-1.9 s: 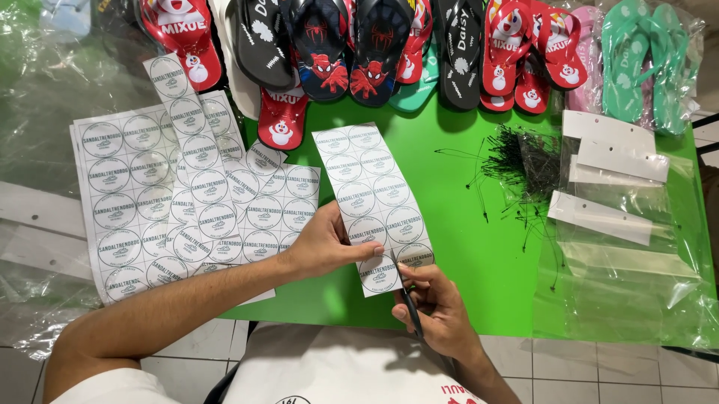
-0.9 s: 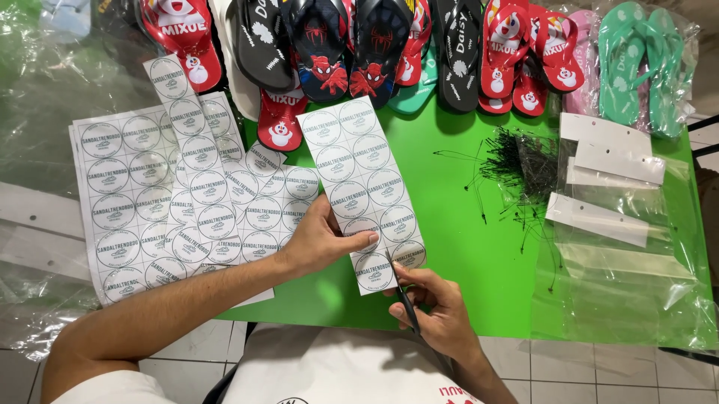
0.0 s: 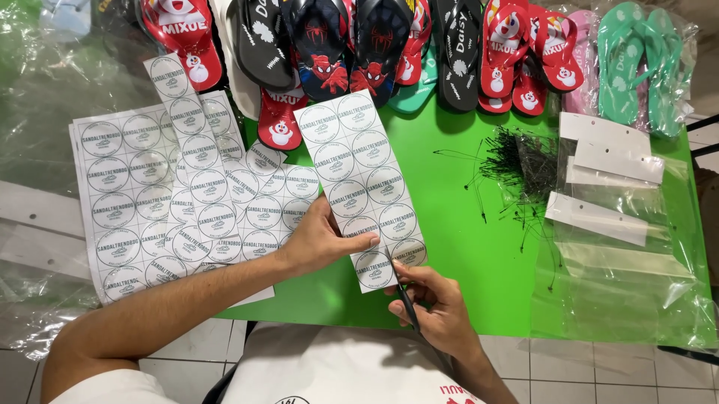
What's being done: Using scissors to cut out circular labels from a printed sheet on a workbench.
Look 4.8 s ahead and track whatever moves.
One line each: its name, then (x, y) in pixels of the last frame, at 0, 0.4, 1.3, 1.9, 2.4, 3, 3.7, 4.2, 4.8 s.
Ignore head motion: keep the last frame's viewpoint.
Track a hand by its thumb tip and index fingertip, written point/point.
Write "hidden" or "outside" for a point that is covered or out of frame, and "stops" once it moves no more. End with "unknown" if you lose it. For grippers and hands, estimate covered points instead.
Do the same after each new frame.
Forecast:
left hand: (378, 237)/(367, 216) (378, 238)/(368, 230) (379, 242)/(373, 234) (379, 241)/(362, 240) (381, 243)/(364, 240) (381, 243)/(363, 241) (380, 246)/(362, 246) (381, 248)/(362, 246) (381, 245)/(361, 240)

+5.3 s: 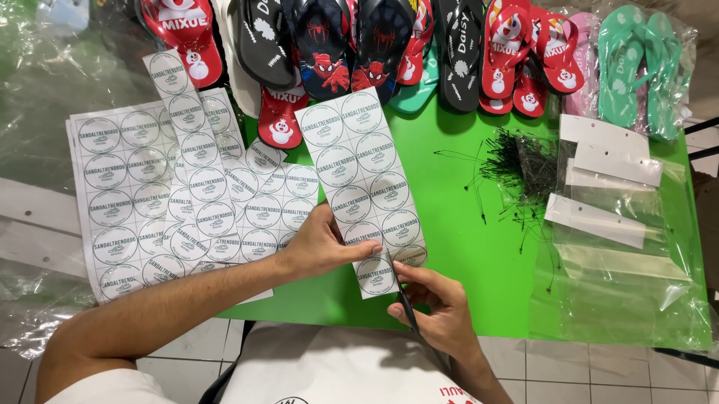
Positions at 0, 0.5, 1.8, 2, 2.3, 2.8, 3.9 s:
two-column strip of printed circular labels: (363, 189) (363, 189) (367, 189) (369, 191) (372, 207) stops
left hand: (380, 245)/(363, 242) (381, 248)/(370, 243) (384, 246)/(357, 251) (386, 246)/(349, 252) (385, 247)/(383, 227) stops

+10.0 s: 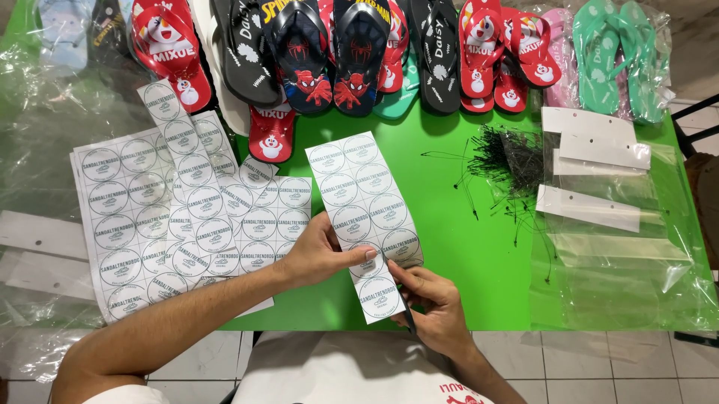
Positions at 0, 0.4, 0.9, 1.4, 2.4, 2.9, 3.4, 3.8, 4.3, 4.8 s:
left hand: (373, 253)/(374, 230) (371, 248)/(365, 224) (372, 247)/(364, 228) (374, 248)/(359, 240) (374, 253)/(369, 237) (371, 247)/(348, 244) (372, 251)/(368, 235) (369, 247)/(357, 237) (370, 247)/(362, 236) (371, 249)/(364, 232)

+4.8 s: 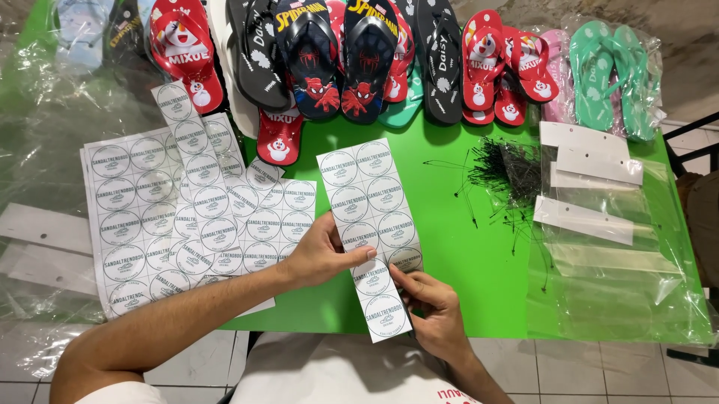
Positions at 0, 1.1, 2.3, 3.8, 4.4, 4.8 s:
left hand: (374, 252)/(367, 235) (376, 253)/(361, 248) (372, 249)/(342, 248) (373, 250)/(350, 243) (375, 252)/(365, 245) (375, 254)/(367, 244)

